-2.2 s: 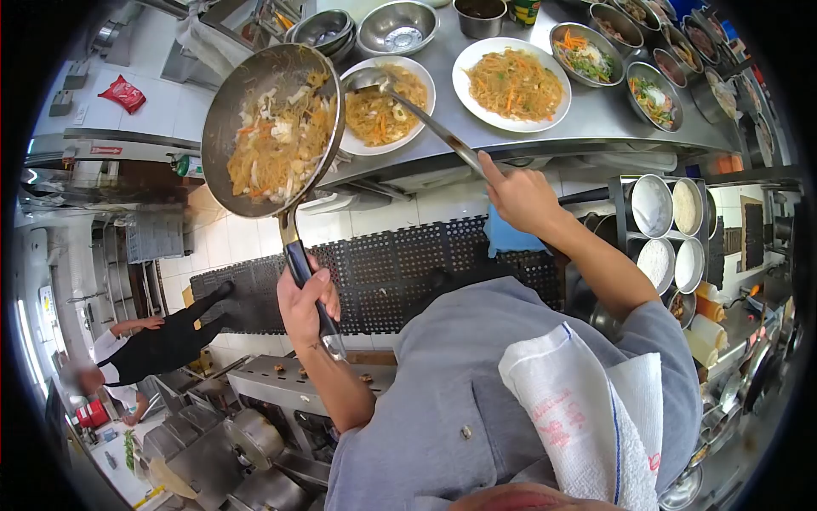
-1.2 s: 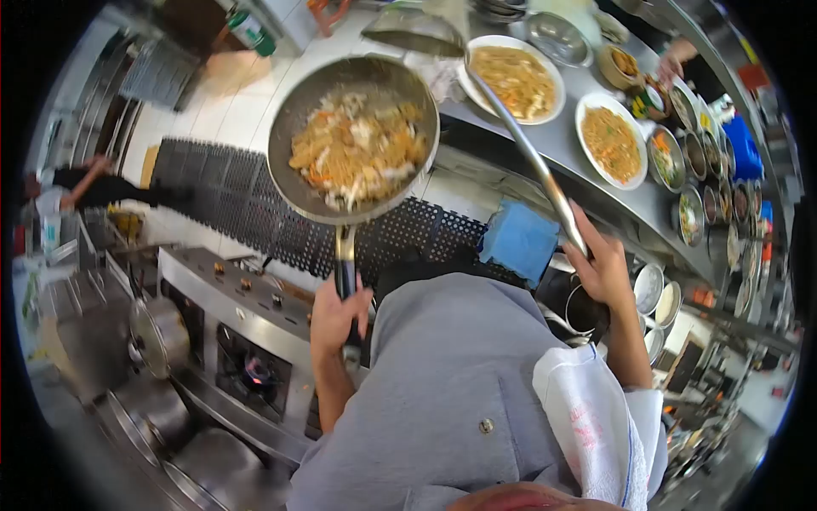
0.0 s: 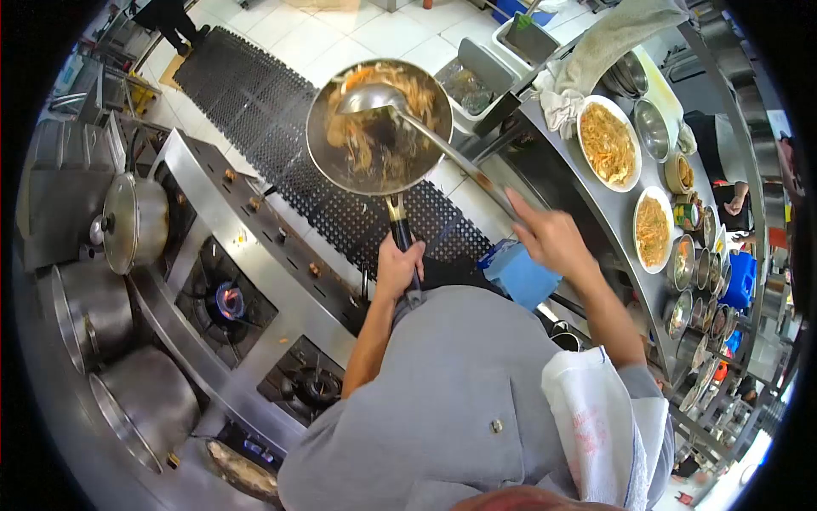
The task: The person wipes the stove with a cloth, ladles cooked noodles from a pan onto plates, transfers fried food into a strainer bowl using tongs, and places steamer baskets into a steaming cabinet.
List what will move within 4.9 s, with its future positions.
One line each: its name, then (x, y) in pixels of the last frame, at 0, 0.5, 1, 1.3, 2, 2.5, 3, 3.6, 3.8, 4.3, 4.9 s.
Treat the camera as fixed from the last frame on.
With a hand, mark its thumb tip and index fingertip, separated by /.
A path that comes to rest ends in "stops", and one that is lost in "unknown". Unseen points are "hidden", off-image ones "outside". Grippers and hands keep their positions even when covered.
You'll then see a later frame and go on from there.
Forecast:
frying pan with black handle: (379, 128) (381, 44) (416, 142) (509, 159) (711, 256) (703, 249) (705, 223) (734, 198) (734, 209) (736, 234) (722, 238)
long metal ladle with wooden handle: (449, 151) (480, 125) (453, 229) (494, 273) (660, 331) (638, 295) (648, 286) (638, 239) (674, 256) (688, 249) (640, 289)
left hand: (421, 237)/(414, 238) (442, 184)/(433, 184) (425, 249)/(418, 242) (453, 273)/(449, 269) (615, 287)/(611, 278) (617, 285)/(612, 274) (613, 255)/(610, 246) (649, 200)/(647, 192) (652, 199)/(650, 192) (659, 211)/(658, 205) (655, 207)/(658, 198)
right hand: (519, 227)/(511, 187) (478, 199)/(497, 165) (488, 254)/(471, 249) (559, 302)/(535, 298) (695, 367)/(688, 351) (652, 342)/(661, 328) (647, 345)/(667, 334) (648, 316)/(669, 298) (673, 309)/(694, 297) (674, 303)/(694, 297) (636, 354)/(658, 339)

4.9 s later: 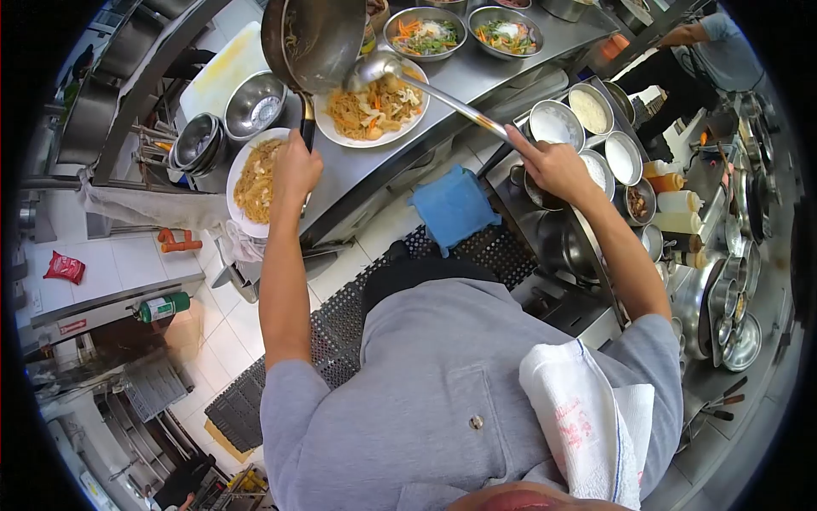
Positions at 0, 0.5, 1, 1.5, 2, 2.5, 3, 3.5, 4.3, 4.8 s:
frying pan with black handle: (313, 41) (271, 99) (465, 310) (549, 431) (593, 415) (596, 411) stops
long metal ladle with wooden handle: (457, 105) (405, 128) (429, 343) (518, 400) (569, 412) stops
left hand: (311, 147)/(300, 140) (298, 239)/(292, 235) (355, 369)/(360, 356) (482, 433)/(480, 429) (539, 415)/(536, 414) (548, 405)/(546, 403) (565, 399)/(565, 391) (361, 346)/(365, 332) (103, 194)/(97, 191) (264, 304)/(251, 296)
right hand: (528, 160)/(508, 125) (432, 236)/(430, 198) (382, 423)/(398, 398) (475, 457)/(473, 444) (548, 510)/(548, 510) outside (505, 494)/(505, 478) (435, 397)/(435, 388) (357, 306)/(363, 292) (229, 261)/(233, 231)

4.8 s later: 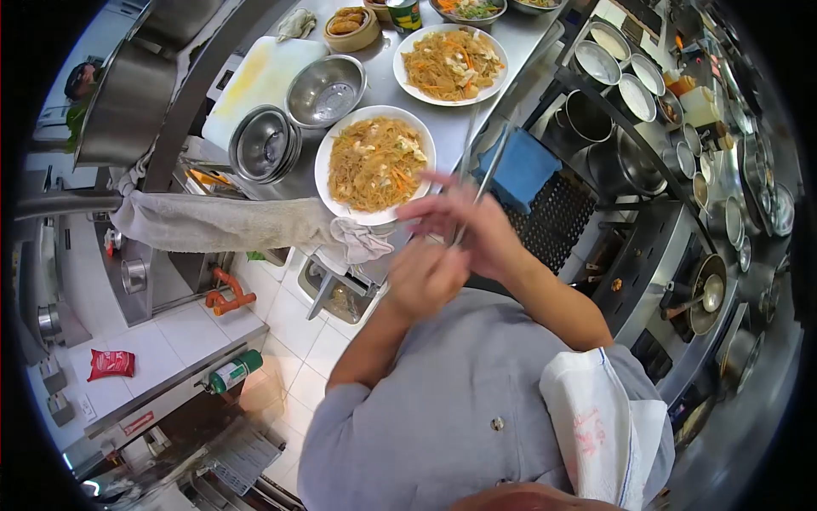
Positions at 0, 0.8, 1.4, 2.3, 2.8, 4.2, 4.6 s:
metal tongs: (475, 185) (673, 487) (675, 456) (687, 448) (694, 443) (519, 232) (394, 170)
perforated steel strainer bowl: (325, 91) (612, 195) (733, 306) (731, 367) (728, 391) (459, 240) (358, 177)
left hand: (464, 271)/(450, 263) (476, 111)/(467, 111) (731, 319)/(730, 305) unknown
right hand: (444, 211)/(419, 183) (663, 494)/(662, 499) (670, 467)/(670, 466) unknown

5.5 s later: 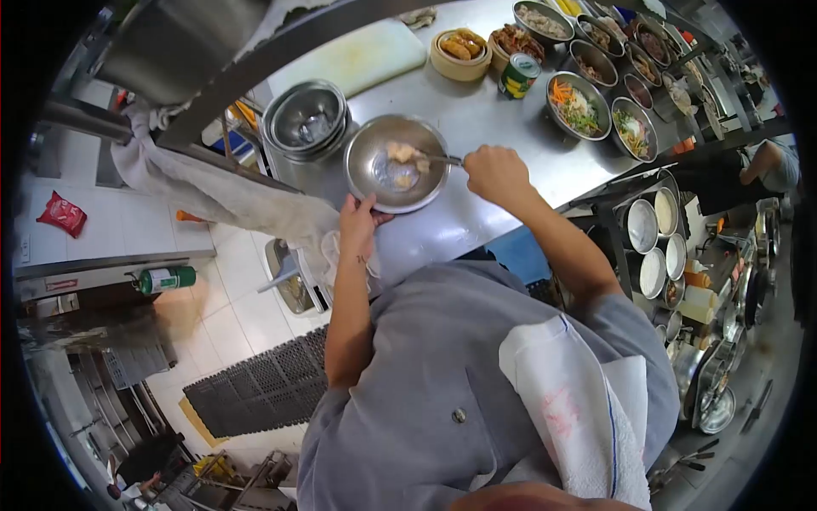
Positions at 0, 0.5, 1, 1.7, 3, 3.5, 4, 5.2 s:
metal tongs: (442, 158) (429, 181) (422, 180) (417, 166) (473, 43) (478, 35) (484, 28) hidden
perforated steel strainer bowl: (397, 164) (394, 173) (381, 186) (381, 190) (409, 58) (410, 54) (411, 51) (420, 55)
left hand: (371, 195)/(371, 191) (373, 199)/(374, 197) (367, 209)/(367, 205) (365, 215)/(366, 212) (383, 88)/(381, 85) unknown
right hand: (479, 174)/(479, 172) (474, 175)/(472, 172) (464, 194)/(467, 190) (446, 173)/(456, 166) (500, 55)/(503, 55) unknown

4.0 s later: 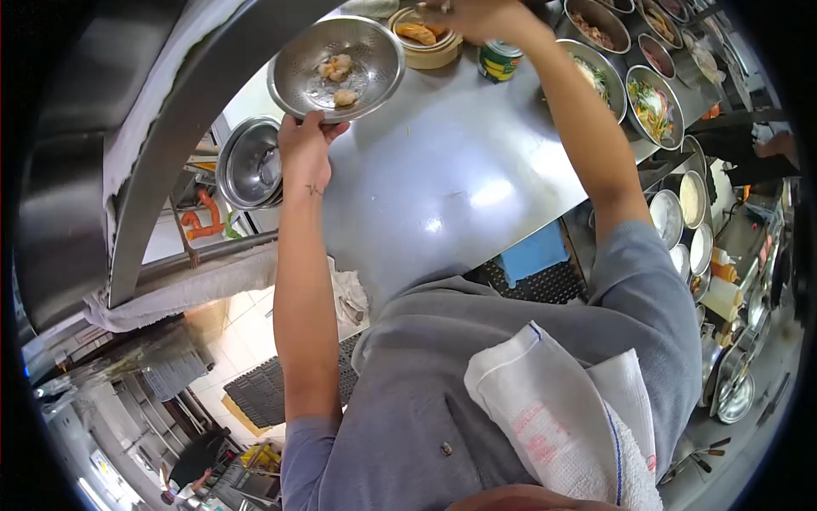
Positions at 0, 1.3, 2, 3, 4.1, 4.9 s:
metal tongs: (428, 10) hidden hidden (181, 228) hidden hidden
perforated steel strainer bowl: (336, 69) (343, 68) hidden (248, 165) stops
right hand: (428, 11)/(435, 2) outside unknown

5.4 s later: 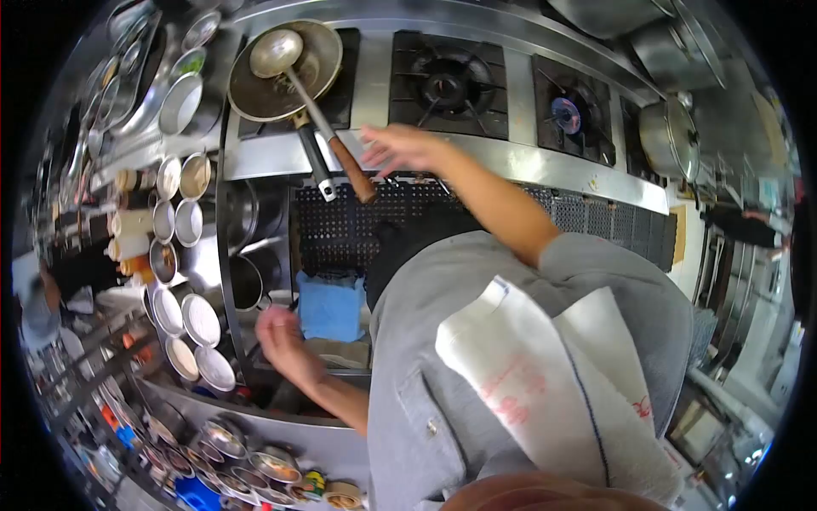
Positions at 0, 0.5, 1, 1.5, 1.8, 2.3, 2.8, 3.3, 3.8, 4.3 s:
bamboo steamer basket with golden rolls: (342, 496) (342, 496) (342, 496) (342, 495) (351, 495) (411, 467) (432, 455) (528, 425) (669, 311) (717, 245)
bamboo steamer basket with reddish braised meat: (304, 491) (304, 491) (304, 491) (304, 491) (304, 491) (307, 477) (353, 480) (368, 476) (535, 435) (653, 370)
left hand: (278, 317)/(278, 312) (352, 314)/(356, 315) (425, 396)/(426, 392) (350, 498)/(354, 492) (361, 496)/(366, 490) (428, 461)/(432, 457) (449, 446)/(450, 438) (536, 405)/(535, 397) (666, 296)/(659, 293) (714, 234)/(709, 230)
right hand: (365, 126)/(363, 143) (328, 129)/(301, 163) (392, 277)/(393, 276) (339, 410)/(339, 404) (288, 505)/(285, 500) (296, 492)/(294, 488) (342, 494)/(339, 489) (361, 492)/(356, 486) (544, 449)/(537, 447) (665, 380)/(660, 382)

